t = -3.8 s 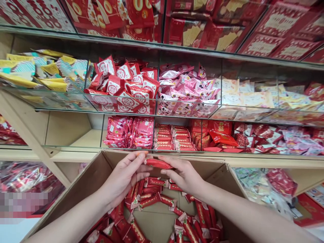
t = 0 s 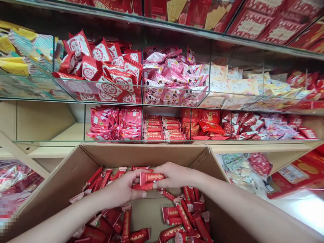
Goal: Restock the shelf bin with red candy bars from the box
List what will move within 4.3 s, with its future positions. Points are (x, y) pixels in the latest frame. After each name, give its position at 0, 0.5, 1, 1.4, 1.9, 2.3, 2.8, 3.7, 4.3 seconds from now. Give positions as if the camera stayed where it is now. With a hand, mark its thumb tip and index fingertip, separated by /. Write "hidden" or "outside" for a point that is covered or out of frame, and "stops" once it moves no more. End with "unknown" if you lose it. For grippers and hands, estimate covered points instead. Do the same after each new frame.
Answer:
red candy bar: (144, 186) (146, 163) (148, 166) (143, 177) (155, 137) (171, 126) hidden hidden hidden
red candy bar: (152, 178) (165, 147) (165, 146) (161, 154) (169, 141) (167, 135) (166, 129) (169, 127) (172, 121)
left hand: (150, 193)/(153, 176) (141, 164)/(144, 159) (146, 173)/(149, 166) (150, 176)/(150, 166) (148, 163)/(145, 163) (154, 173)/(150, 171) (155, 181)/(151, 179) (155, 192)/(151, 191) (155, 195)/(152, 193)
right hand: (155, 187)/(158, 183) (158, 158)/(160, 160) (159, 158)/(158, 157) (153, 166)/(157, 165) (167, 145)/(166, 142) (173, 129)/(176, 128) (174, 131)/(169, 130) (172, 130)/(172, 129) (173, 125)/(172, 124)

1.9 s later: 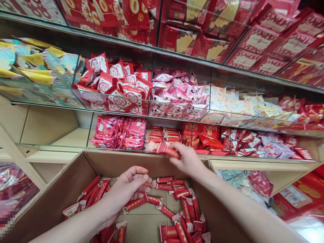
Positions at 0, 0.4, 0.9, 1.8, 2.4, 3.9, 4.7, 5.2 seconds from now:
red candy bar: (158, 147) (173, 137) hidden hidden hidden hidden hidden hidden
red candy bar: (171, 153) (170, 146) (168, 140) (171, 138) (174, 132) (169, 138) (146, 167) (142, 169)
left hand: (151, 175)/(147, 173) (156, 185)/(152, 182) (156, 193)/(152, 192) (155, 206)/(152, 204) (156, 209)/(152, 207) (159, 218)/(153, 215) (137, 162)/(137, 162) (135, 162)/(131, 169)
right hand: (170, 157)/(169, 153) (175, 141)/(177, 140) (175, 142)/(171, 141) (174, 141)/(174, 140) (175, 136)/(174, 135) (171, 141)/(172, 141) (157, 171)/(151, 169) (157, 164)/(151, 168)

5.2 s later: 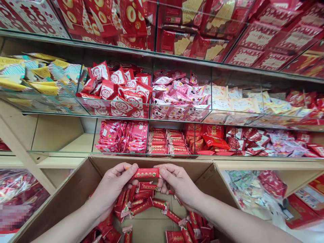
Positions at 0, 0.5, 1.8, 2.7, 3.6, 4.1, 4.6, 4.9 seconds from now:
red candy bar: (146, 173) (148, 175) (159, 137) hidden hidden hidden hidden hidden
red candy bar: hidden hidden hidden hidden hidden (161, 208) (159, 203) (163, 198)
red candy bar: hidden hidden hidden hidden hidden (166, 209) (167, 205) (171, 203)
red candy bar: hidden hidden hidden hidden hidden (148, 217) (140, 191) (138, 188)
left hand: (139, 166)/(135, 173) (141, 170)/(137, 162) (158, 190)/(155, 182) unknown
right hand: (160, 168)/(155, 172) (160, 177)/(154, 171) (165, 141)/(163, 139) (150, 176)/(149, 176) outside (153, 195)/(156, 190) (156, 182)/(157, 182) (162, 171)/(159, 171)

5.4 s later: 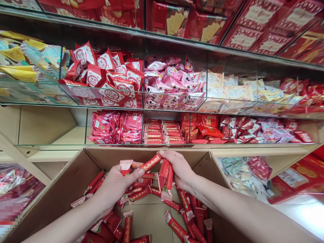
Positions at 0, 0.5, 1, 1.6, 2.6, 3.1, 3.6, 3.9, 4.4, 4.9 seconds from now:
red candy bar: (150, 164) (145, 160) (150, 159) (171, 132) hidden hidden hidden hidden hidden hidden
red candy bar: (163, 175) (164, 180) (177, 160) (185, 146) (162, 175) (151, 167) (141, 165) (140, 160) (150, 174) (143, 169)
red candy bar: (169, 182) (173, 182) hidden hidden (171, 175) (167, 176) (167, 180) (167, 180) (171, 192) (166, 199)
red candy bar: (126, 171) (116, 162) (122, 163) (125, 169) (135, 193) (128, 179) (116, 162) (111, 160) (133, 180) (127, 171)
left hand: (145, 170)/(144, 167) (135, 159)/(131, 163) (141, 159)/(139, 167) (147, 165)/(143, 173) (154, 179)/(157, 176) (145, 164)/(145, 172) (133, 156)/(128, 165) (128, 153)/(125, 162) (147, 177)/(150, 166) (144, 165)/(142, 170)
right hand: (161, 151)/(162, 159) (158, 154)/(159, 155) (161, 160)/(161, 157) (176, 136)/(178, 133) (151, 152)/(160, 158) (155, 155)/(155, 158) (152, 161)/(155, 162) (154, 160)/(153, 154) (156, 176)/(147, 167) (144, 183)/(148, 169)

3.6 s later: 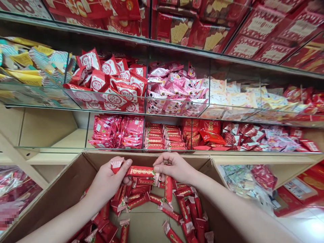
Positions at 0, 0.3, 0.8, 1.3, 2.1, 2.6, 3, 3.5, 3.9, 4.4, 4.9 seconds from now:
red candy bar: (141, 171) (141, 166) (150, 182) (143, 176) (153, 138) hidden hidden hidden hidden hidden hidden
red candy bar: (169, 189) (169, 189) (173, 203) (167, 210) (165, 183) (163, 168) (159, 175) (145, 162) (143, 158) (162, 136) (167, 140)
red candy bar: (116, 167) (112, 166) (133, 187) (127, 178) (134, 186) (134, 184) (142, 193) (122, 174) (116, 168) (116, 168) (120, 175)
left hand: (134, 162)/(128, 171) (129, 159)/(125, 168) (148, 185)/(151, 172) (145, 172)/(142, 177) (151, 182)/(147, 184) (154, 181)/(150, 168) (161, 188)/(155, 174) (142, 169)/(139, 160) (136, 164)/(134, 166) (136, 163)/(133, 163) (139, 169)/(138, 169)
right hand: (154, 169)/(156, 169) (155, 167)/(154, 160) (156, 184)/(148, 174) (144, 191)/(149, 176) (157, 142)/(154, 143) (144, 138)/(151, 146) (153, 144)/(156, 158) (154, 151)/(156, 146) (155, 149)/(157, 146) (166, 136)/(167, 136) (160, 145)/(159, 147)

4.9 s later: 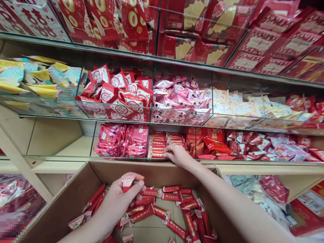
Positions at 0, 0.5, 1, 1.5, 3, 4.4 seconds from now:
red candy bar: (172, 148) (175, 146) (178, 144) (178, 147) hidden hidden
red candy bar: (127, 186) (130, 187) (133, 191) (134, 192) (135, 189) (147, 173)
left hand: (146, 180)/(144, 179) (149, 184)/(147, 184) (153, 186)/(149, 187) (153, 189)/(150, 190) (149, 190)/(145, 173) (146, 181)/(145, 173)
right hand: (165, 154)/(164, 155) (166, 153)/(163, 155) (186, 150)/(178, 147) (182, 150)/(179, 148) (161, 156)/(159, 158) (158, 166)/(157, 156)

